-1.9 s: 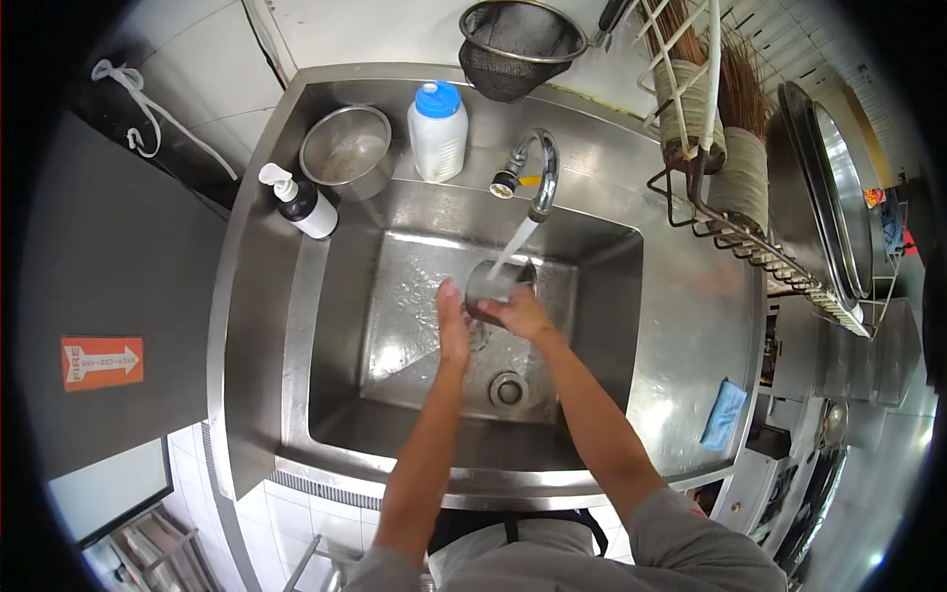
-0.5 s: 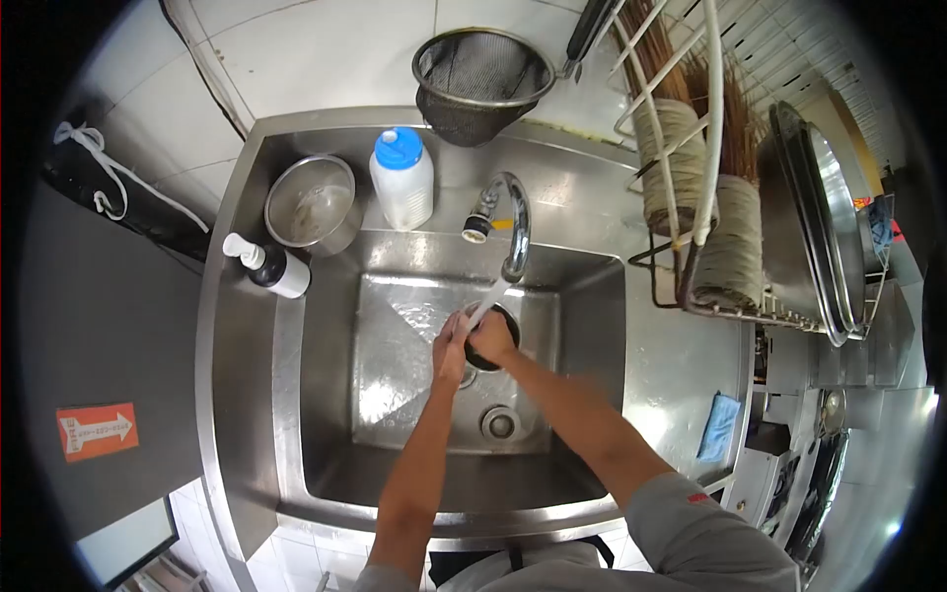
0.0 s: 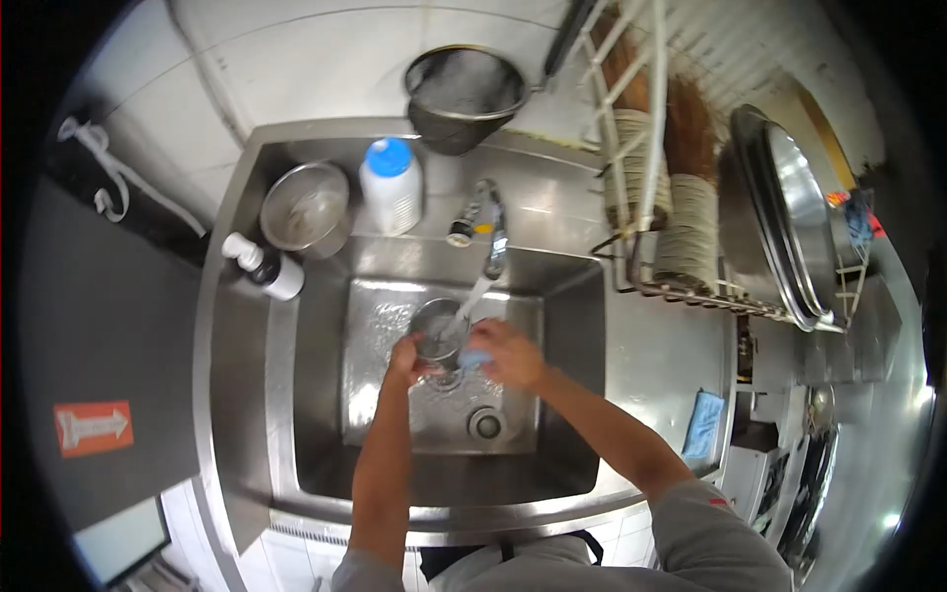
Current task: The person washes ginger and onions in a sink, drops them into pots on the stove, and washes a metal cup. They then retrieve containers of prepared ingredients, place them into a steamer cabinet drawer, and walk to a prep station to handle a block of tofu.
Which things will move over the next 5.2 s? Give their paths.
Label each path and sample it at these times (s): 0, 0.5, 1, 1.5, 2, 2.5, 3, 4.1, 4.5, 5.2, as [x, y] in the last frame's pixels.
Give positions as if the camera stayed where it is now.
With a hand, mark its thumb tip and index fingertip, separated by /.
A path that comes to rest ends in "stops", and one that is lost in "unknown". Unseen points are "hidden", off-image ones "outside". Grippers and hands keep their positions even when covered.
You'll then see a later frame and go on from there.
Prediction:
metal cup: [441, 332] [450, 339] [478, 328] [392, 330] [463, 314] [471, 343] [454, 339] [376, 505] outside outside
blue and green sponge: [473, 357] [480, 374] [524, 367] [299, 207] [311, 218] [311, 218] [311, 218] hidden hidden hidden
left hand: [423, 332]/[431, 335] [439, 352]/[438, 339] [459, 319]/[451, 298] [387, 360]/[377, 359] [430, 312]/[428, 302] [466, 304]/[452, 299] [453, 340]/[451, 336] [346, 499]/[348, 493] outside outside
right hand: [485, 365]/[475, 347] [491, 354]/[470, 352] [516, 373]/[526, 364] [294, 229]/[289, 213] [449, 292]/[445, 286] [486, 339]/[484, 337] [436, 290]/[439, 293] [443, 443]/[430, 420] [357, 574]/[342, 562] outside

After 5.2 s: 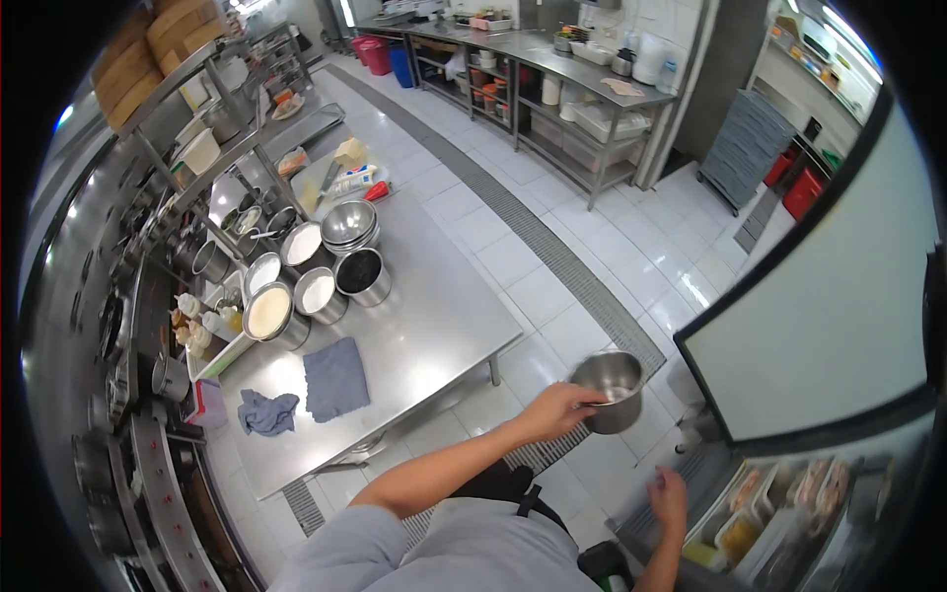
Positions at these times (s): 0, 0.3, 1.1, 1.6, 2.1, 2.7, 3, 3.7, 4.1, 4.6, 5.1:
metal cup: [607, 392] [495, 258] [376, 110] [292, 166] [276, 208] [279, 194] [279, 194] hidden hidden hidden hidden
left hand: [593, 412]/[605, 399] [497, 304]/[498, 289] [386, 124]/[384, 116] [305, 170]/[301, 165] [293, 211]/[283, 209] [322, 100]/[315, 100] [315, 86]/[311, 86] [312, 68]/[311, 70] [284, 71]/[284, 73] [270, 86]/[270, 88] [268, 78]/[269, 79]
right hand: [651, 485]/[660, 469] [648, 359]/[651, 341] [641, 232]/[636, 222] [598, 170]/[594, 166] [603, 173]/[607, 179] [433, 92]/[431, 93] [428, 102]/[428, 105] [411, 82]/[413, 82] [338, 69]/[336, 70] [334, 71]/[333, 73] [301, 71]/[299, 74]

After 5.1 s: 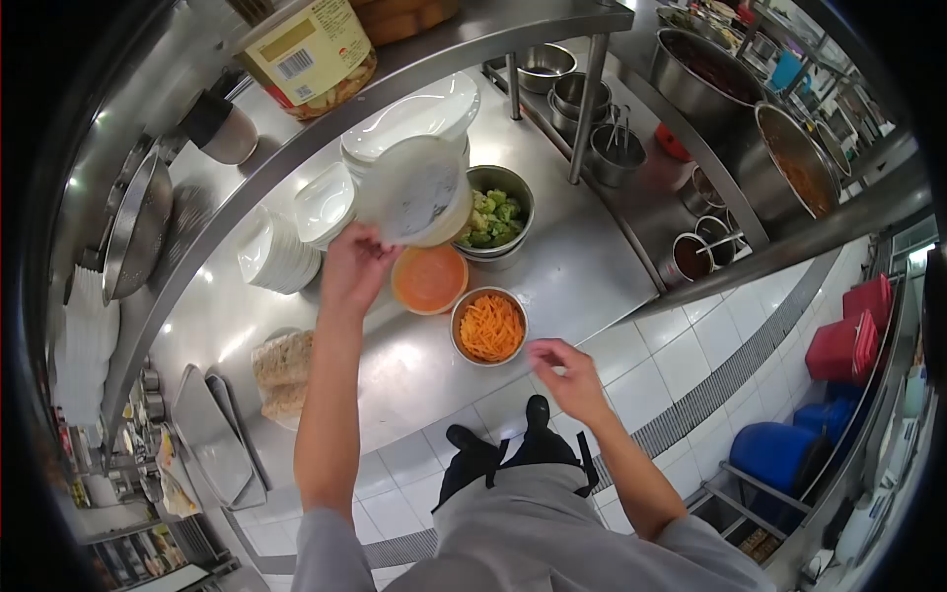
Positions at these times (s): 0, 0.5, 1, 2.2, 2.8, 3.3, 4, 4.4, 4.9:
clear lidded plastic container: [417, 192] [326, 427] [367, 473] [379, 460] [399, 457] hidden hidden hidden hidden
plastic container of orange puree: [429, 277] [429, 277] [427, 278] [424, 345] [413, 386] [393, 444] [386, 491] [367, 532] [335, 577]
stacked metal pots with broccoli: [493, 216] [493, 216] [493, 216] [493, 216] [493, 216] [493, 216] [485, 217] [454, 253] [237, 442]
left hand: [370, 226]/[367, 232] [319, 481]/[306, 453] [371, 506]/[368, 499] [394, 489]/[377, 474] [409, 488]/[385, 473] [398, 475]/[394, 454] [388, 520]/[385, 497] [370, 561]/[367, 541] outside/[335, 584]
right hand: [534, 361]/[532, 344] [442, 326]/[439, 312] [423, 324]/[418, 316] [441, 374]/[452, 370] [441, 411]/[447, 402] [421, 460]/[426, 452] [518, 256]/[512, 238] [523, 287]/[503, 274] [269, 468]/[248, 461]

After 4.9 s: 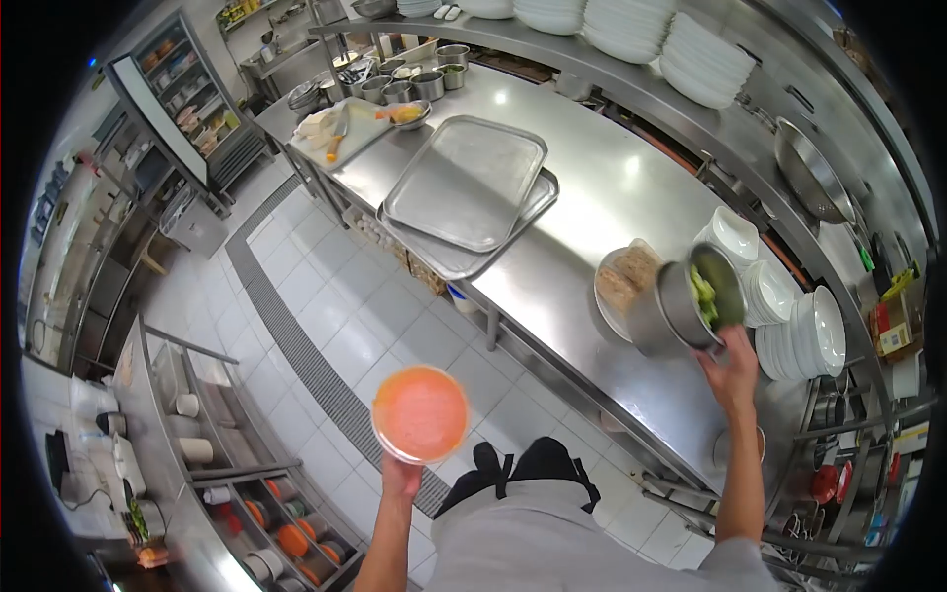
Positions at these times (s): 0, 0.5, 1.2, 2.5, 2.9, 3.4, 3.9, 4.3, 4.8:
clear lidded plastic container: hidden hidden hidden [456, 357] [406, 342] [311, 324] [250, 311] hidden hidden
plastic container of orange puree: [420, 414] [353, 391] [343, 317] [440, 323] [361, 326] [260, 327] [217, 323] [207, 285] [202, 210]
stacked metal pots with broccoli: [690, 300] [621, 164] [480, 87] stops
metal pot of shredded carrots: [728, 447] hidden hidden [733, 453] [675, 391] [413, 174] [383, 136] stops
left hand: [394, 435]/[405, 416] [334, 406]/[344, 391] [326, 329]/[339, 321] [407, 365]/[422, 343] [340, 344]/[366, 332] [242, 342]/[261, 333] [213, 335]/[226, 328] [196, 295]/[208, 291] [192, 222]/[200, 219]
right hand: [700, 355]/[717, 336] [614, 177]/[618, 160] [531, 136]/[528, 122] [731, 470]/[733, 476] [680, 421]/[687, 425] [430, 191]/[438, 192] [389, 144]/[394, 145] [347, 167]/[348, 173] [230, 180]/[234, 181]

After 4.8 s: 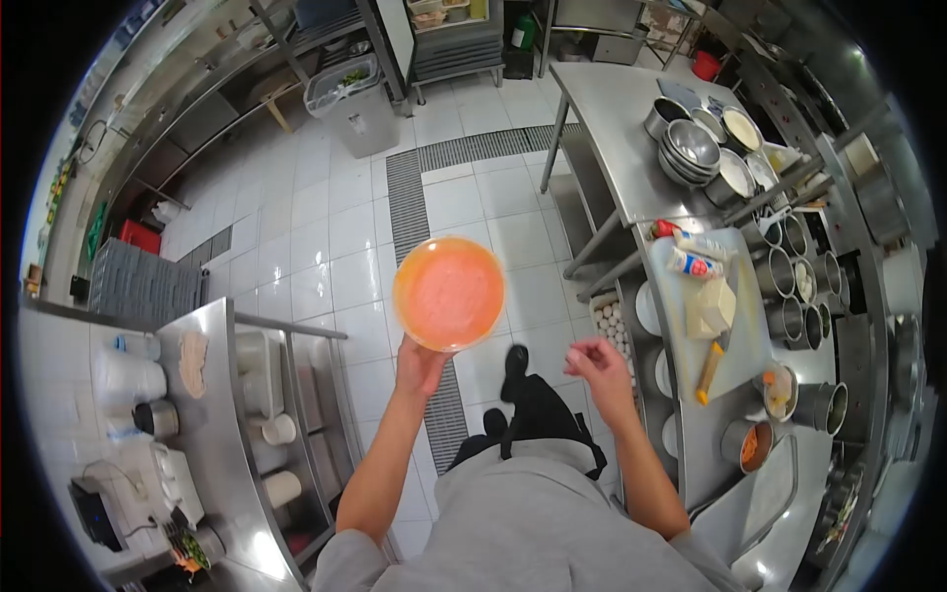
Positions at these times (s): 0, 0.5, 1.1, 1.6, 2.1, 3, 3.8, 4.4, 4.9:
clear lidded plastic container: hidden hidden [486, 47] [506, 6] outside outside outside outside outside
plastic container of orange puree: [448, 293] [450, 127] [511, 19] outside outside [712, 11] [762, 45] [766, 38] [763, 32]
left hand: [421, 322]/[435, 305] [430, 155]/[425, 152] [479, 37]/[480, 42] outside outside outside outside outside [733, 13]/[732, 15]
right hand: [575, 351]/[575, 346] [485, 113]/[493, 115] [535, 24]/[539, 25] outside outside [716, 12]/[719, 23] [763, 46]/[764, 54] [768, 39]/[770, 45] [766, 33]/[766, 38]

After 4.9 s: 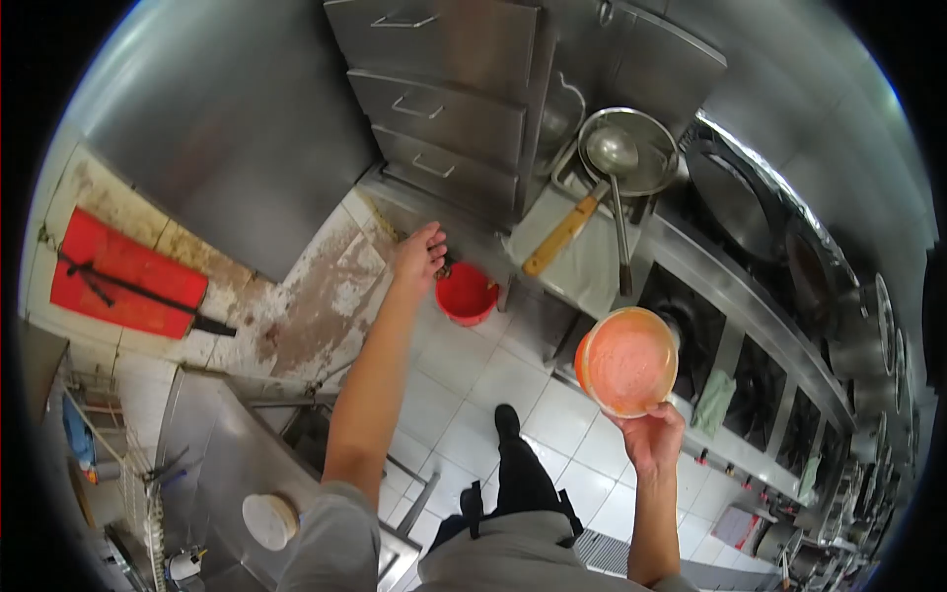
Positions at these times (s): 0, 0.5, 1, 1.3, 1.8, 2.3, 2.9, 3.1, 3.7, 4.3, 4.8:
clear lidded plastic container: [271, 521] [271, 521] [271, 521] [271, 521] [271, 521] [261, 521] [272, 295] [316, 190] [384, 189] [376, 194] [376, 194]
plastic container of orange puree: [627, 363] [587, 259] [437, 221] [416, 240] stops
steel steamer drawer: [438, 170] [426, 213] [369, 263] [370, 266] [370, 266] [370, 266] [370, 266] [370, 266] [370, 266] [366, 263] [417, 195]
left hand: [432, 229]/[435, 227] [409, 203]/[411, 201] [364, 290]/[363, 278] [327, 325]/[328, 313] [285, 549]/[289, 549] [276, 543]/[278, 543] [254, 342]/[257, 341] [284, 218]/[288, 218] [360, 199]/[359, 202] [357, 276]/[373, 283] [411, 208]/[421, 210]
right hand: [654, 408]/[645, 371] [622, 290]/[610, 263] [471, 228]/[470, 223] [448, 237]/[444, 233] [404, 227]/[402, 209] [379, 355]/[364, 337] [436, 346]/[422, 339] [477, 311]/[464, 304] [499, 288]/[488, 280] [490, 281]/[477, 275] [501, 301]/[487, 295]

